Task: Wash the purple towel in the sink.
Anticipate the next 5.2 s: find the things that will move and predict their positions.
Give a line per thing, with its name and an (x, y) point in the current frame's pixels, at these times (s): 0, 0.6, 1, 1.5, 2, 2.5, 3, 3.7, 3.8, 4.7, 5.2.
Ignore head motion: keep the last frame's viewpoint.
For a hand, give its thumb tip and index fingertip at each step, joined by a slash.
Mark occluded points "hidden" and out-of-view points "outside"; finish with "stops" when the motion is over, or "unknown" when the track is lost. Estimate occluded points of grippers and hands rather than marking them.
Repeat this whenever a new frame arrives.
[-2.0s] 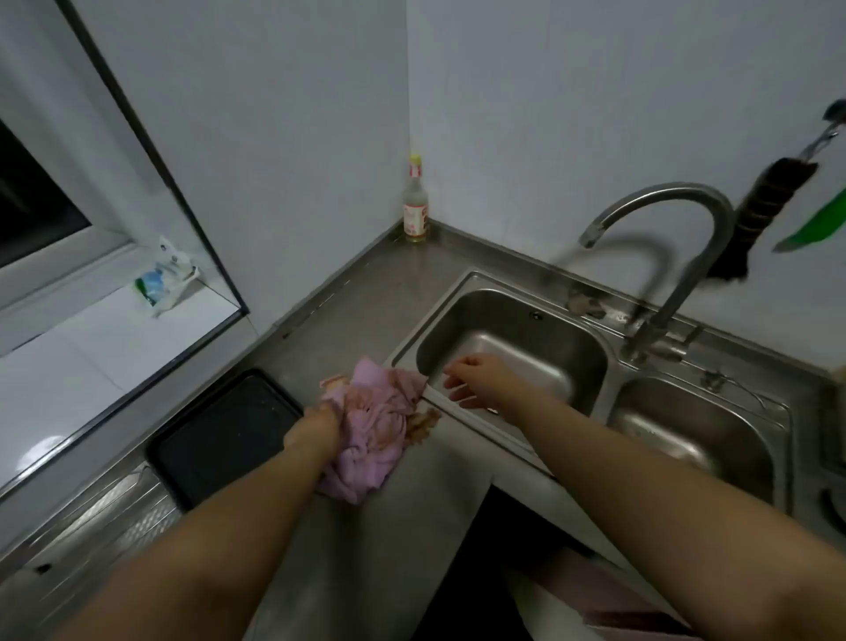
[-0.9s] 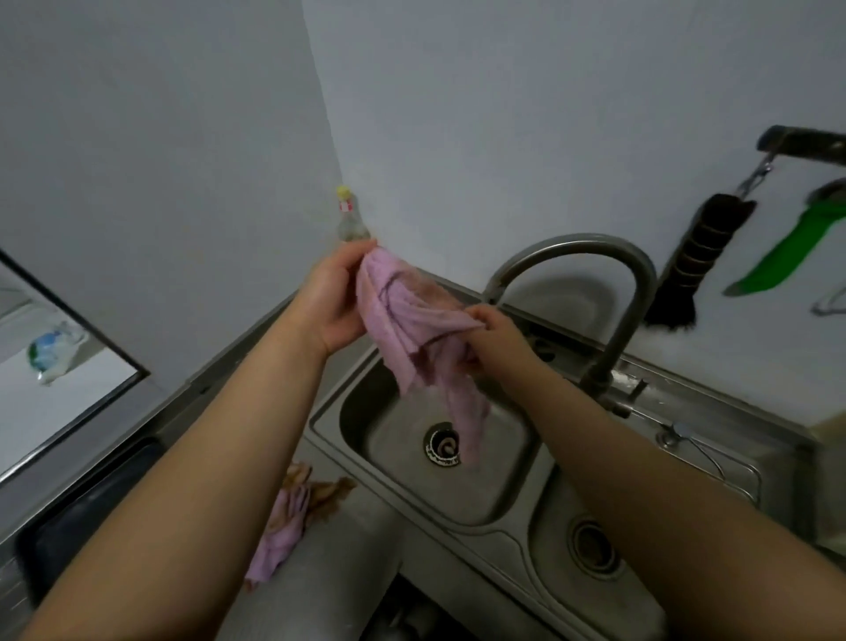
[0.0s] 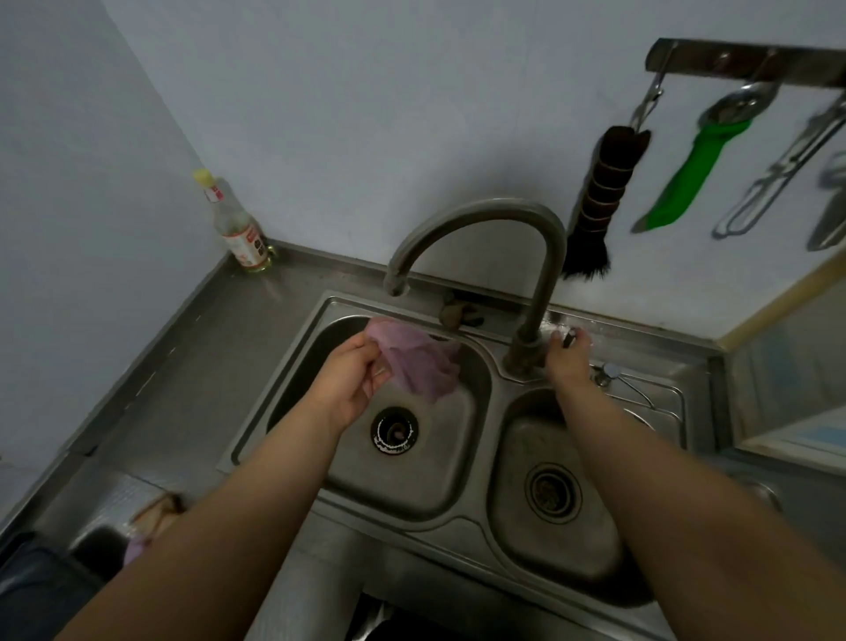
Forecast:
stained purple towel: (415, 357) (415, 368) (424, 357) (419, 367) (407, 370) (381, 342) (416, 382) (393, 377) (381, 367) (395, 375) (396, 372)
left hand: (382, 346)/(397, 335) (386, 332)/(402, 326) (395, 330)/(411, 322) (402, 329)/(411, 326) (389, 300)/(402, 318) (374, 296)/(395, 309) (394, 305)/(405, 313) (391, 324)/(394, 347) (370, 315)/(381, 339) (389, 312)/(403, 323) (398, 310)/(406, 334)
right hand: (557, 332)/(570, 329) (570, 329)/(567, 339) (572, 331)/(568, 339) (415, 323)/(407, 340) (401, 292)/(388, 302) (380, 296)/(383, 330) (389, 293)/(394, 306) (402, 302)/(411, 327) (407, 331)/(411, 341) (389, 298)/(395, 315) (398, 307)/(404, 332)

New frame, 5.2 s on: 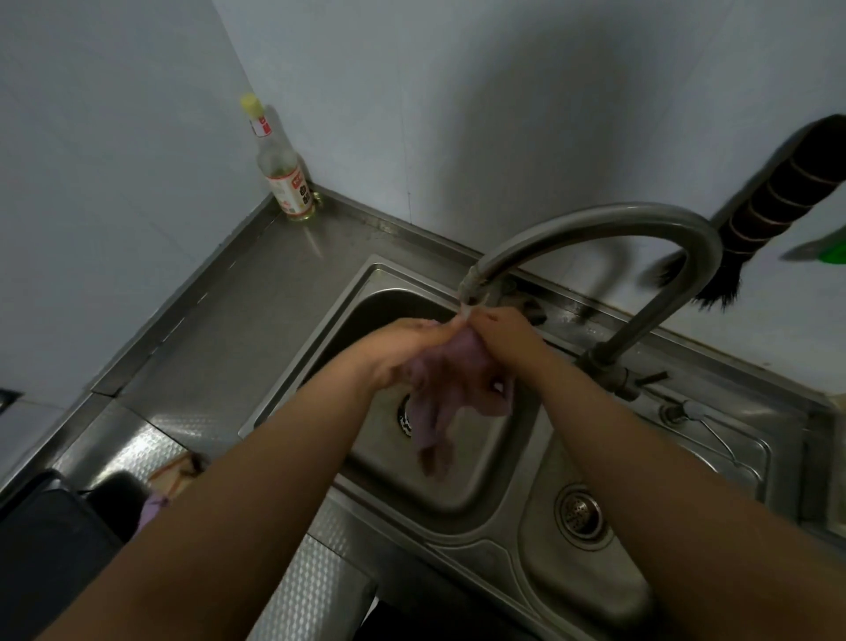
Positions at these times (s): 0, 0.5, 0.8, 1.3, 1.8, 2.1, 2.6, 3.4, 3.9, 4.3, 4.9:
stained purple towel: (449, 383) (445, 372) (458, 423) (440, 399) (447, 404) (451, 375) (439, 366) (436, 382) (420, 399) (444, 390) (466, 397)
left hand: (465, 314)/(467, 339) (426, 286)/(441, 309) (442, 307)/(457, 327) unknown
right hand: (462, 305)/(463, 334) (441, 296)/(440, 337) (453, 313)/(447, 333) (450, 309)/(445, 333) (450, 312)/(449, 333) (466, 305)/(462, 333) (443, 310)/(439, 334) (457, 303)/(462, 340) (471, 375)/(449, 345) (464, 346)/(474, 347) (459, 301)/(450, 330)

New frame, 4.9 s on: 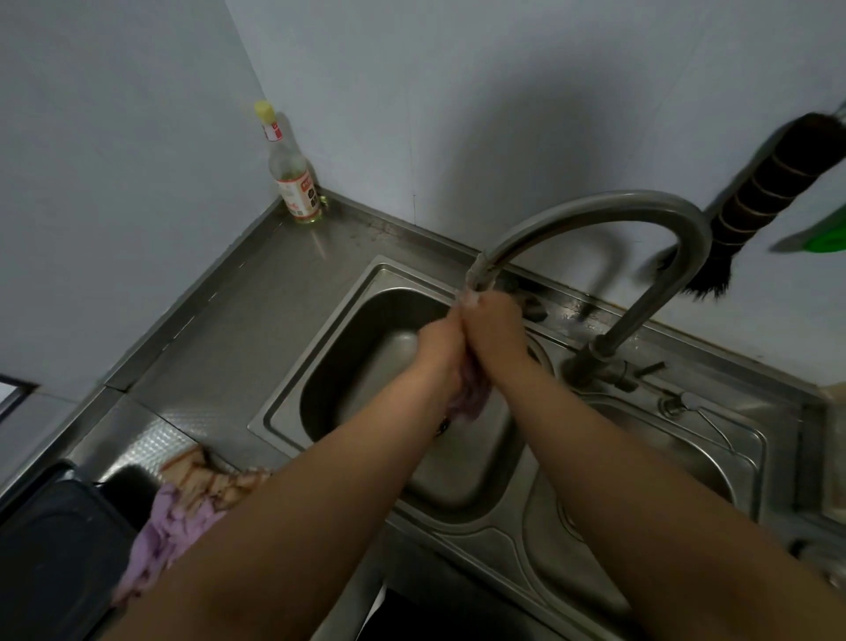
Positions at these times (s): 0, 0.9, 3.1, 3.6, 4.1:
stained purple towel: (472, 383) (444, 370) hidden (453, 387) (458, 394)
left hand: (466, 309)/(489, 321) (424, 300)/(443, 320) unknown
right hand: (465, 292)/(457, 320) (463, 333)/(461, 347) unknown

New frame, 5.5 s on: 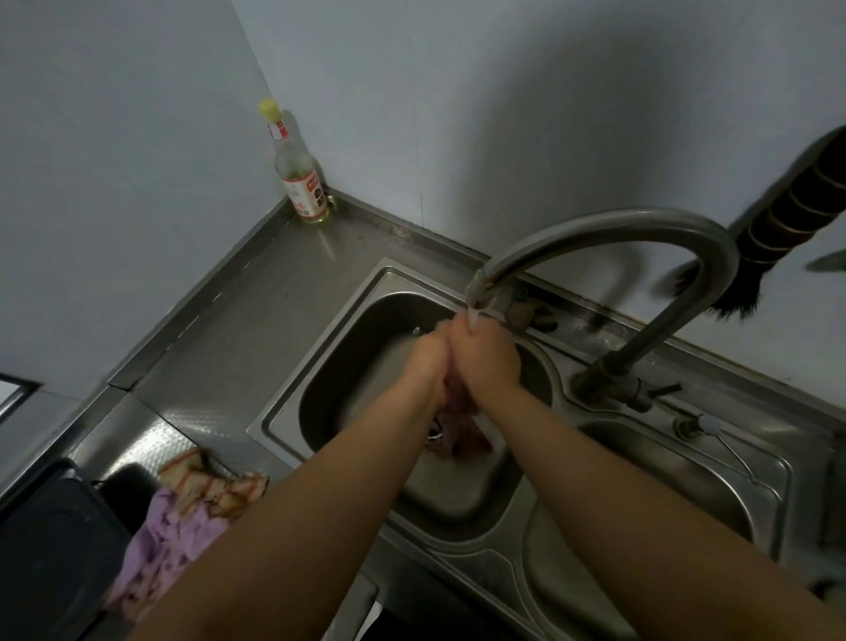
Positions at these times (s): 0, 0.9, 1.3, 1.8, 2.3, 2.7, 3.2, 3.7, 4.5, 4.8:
stained purple towel: (461, 416) (435, 370) (425, 386) (440, 384) (453, 382) (444, 392) (454, 364) (462, 420) (440, 393) (430, 393)
left hand: (454, 320)/(465, 332) (457, 322)/(467, 339) (423, 310)/(444, 327) unknown
right hand: (464, 311)/(458, 341) (473, 309)/(463, 324) (428, 334)/(441, 366) unknown

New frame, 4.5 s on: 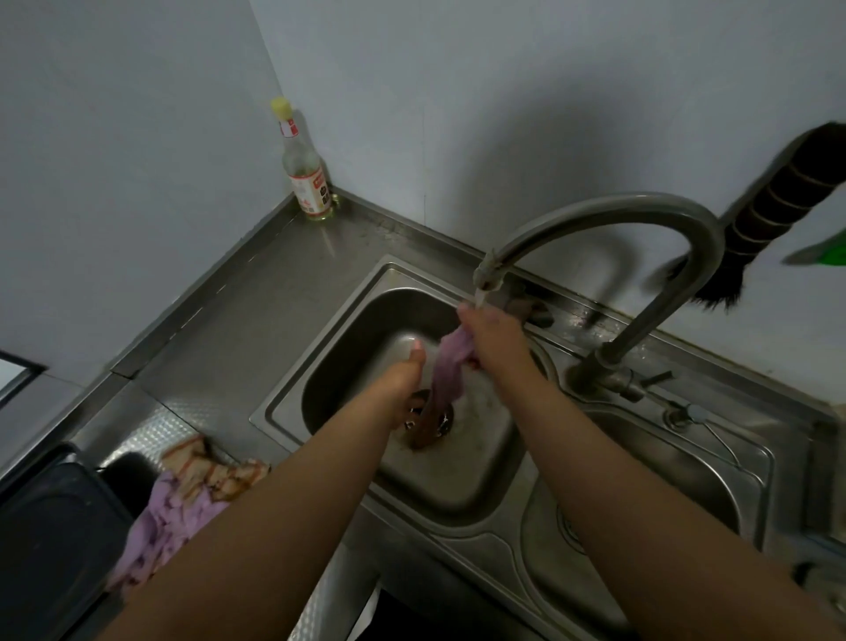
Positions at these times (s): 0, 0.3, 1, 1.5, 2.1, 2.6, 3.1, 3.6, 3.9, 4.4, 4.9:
stained purple towel: (447, 374) (436, 376) (444, 347) (436, 338) (454, 385) (466, 374) (433, 341) (475, 405) (464, 385) (444, 351) (451, 357)
left hand: (425, 337)/(437, 374) (442, 327)/(460, 350) (463, 312)/(458, 317) (391, 287)/(402, 306) (435, 315)/(439, 304) (467, 320)/(478, 347) (393, 302)/(407, 311) (471, 307)/(485, 320) (453, 306)/(472, 321) (427, 291)/(446, 303) (414, 323)/(431, 328)
right hand: (457, 312)/(454, 331) (425, 412)/(435, 411) (468, 368)/(471, 369) (473, 373)/(476, 372) (460, 297)/(435, 300) (474, 302)/(471, 306) (475, 352)/(469, 347) (475, 293)/(458, 322) (457, 307)/(454, 321) (448, 303)/(436, 338) (440, 323)/(431, 335)

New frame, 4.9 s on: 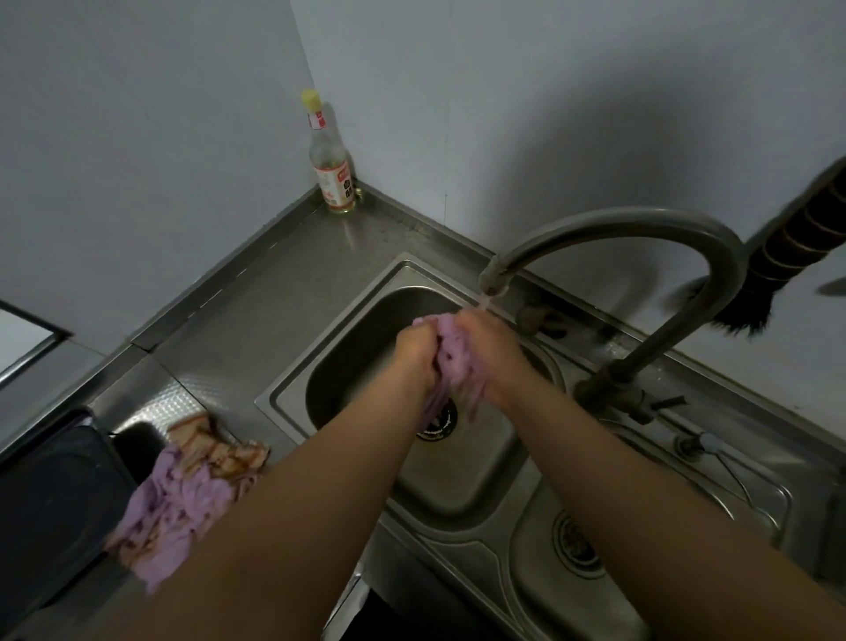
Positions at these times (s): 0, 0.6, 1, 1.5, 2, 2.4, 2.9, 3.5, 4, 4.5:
stained purple towel: (453, 359) (459, 390) (450, 367) (431, 337) (462, 359) (453, 395) (472, 365) (440, 334) (465, 342) (472, 385)
left hand: (419, 323)/(436, 328) (449, 308)/(465, 315) (463, 345)/(465, 364) (423, 321)/(430, 309) (454, 307)/(466, 323) (438, 299)/(445, 308) (464, 300)/(475, 308) (435, 281)/(462, 308) (454, 327)/(464, 321) (457, 298)/(472, 307)
right hand: (444, 324)/(434, 336) (460, 311)/(451, 341) (477, 307)/(475, 308) (482, 319)/(469, 320) (469, 296)/(454, 321) (454, 312)/(439, 336) (473, 296)/(461, 318) (465, 344)/(479, 357) (492, 283)/(479, 294) (458, 289)/(456, 324)

